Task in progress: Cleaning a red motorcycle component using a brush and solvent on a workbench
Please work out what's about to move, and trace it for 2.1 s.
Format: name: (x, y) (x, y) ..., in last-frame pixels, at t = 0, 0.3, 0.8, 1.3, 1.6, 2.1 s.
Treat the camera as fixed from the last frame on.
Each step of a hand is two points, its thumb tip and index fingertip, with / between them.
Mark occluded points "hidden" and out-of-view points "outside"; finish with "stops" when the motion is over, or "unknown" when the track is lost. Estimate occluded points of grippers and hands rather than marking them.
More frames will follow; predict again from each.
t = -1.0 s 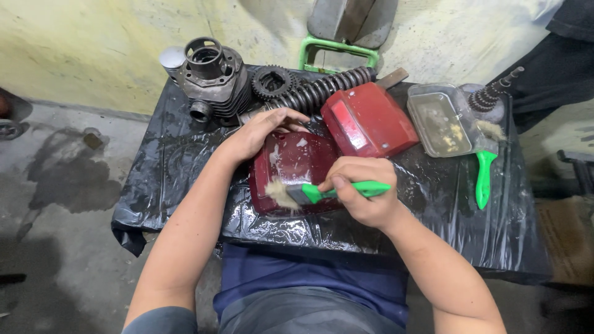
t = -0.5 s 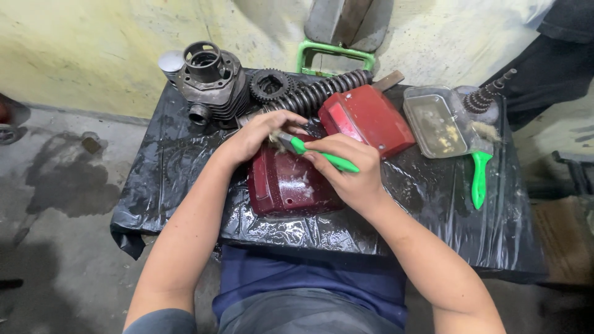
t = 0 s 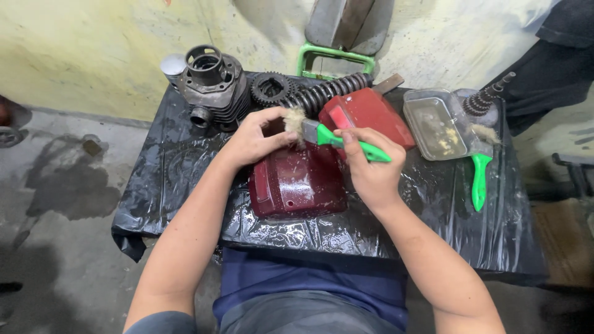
green-handled paintbrush: (336, 140) (342, 144) (340, 148) (349, 144) (334, 146) (342, 145)
left hand: (297, 135)/(299, 119) (278, 121)/(287, 112) (277, 180)/(236, 143) (267, 169)/(255, 130) (279, 159)/(281, 135) (282, 148)/(286, 131)
right hand: (346, 129)/(337, 134) (356, 129)/(345, 137) (342, 137)/(337, 150) (361, 121)/(350, 141) (338, 132)/(335, 141) (348, 130)/(342, 144)

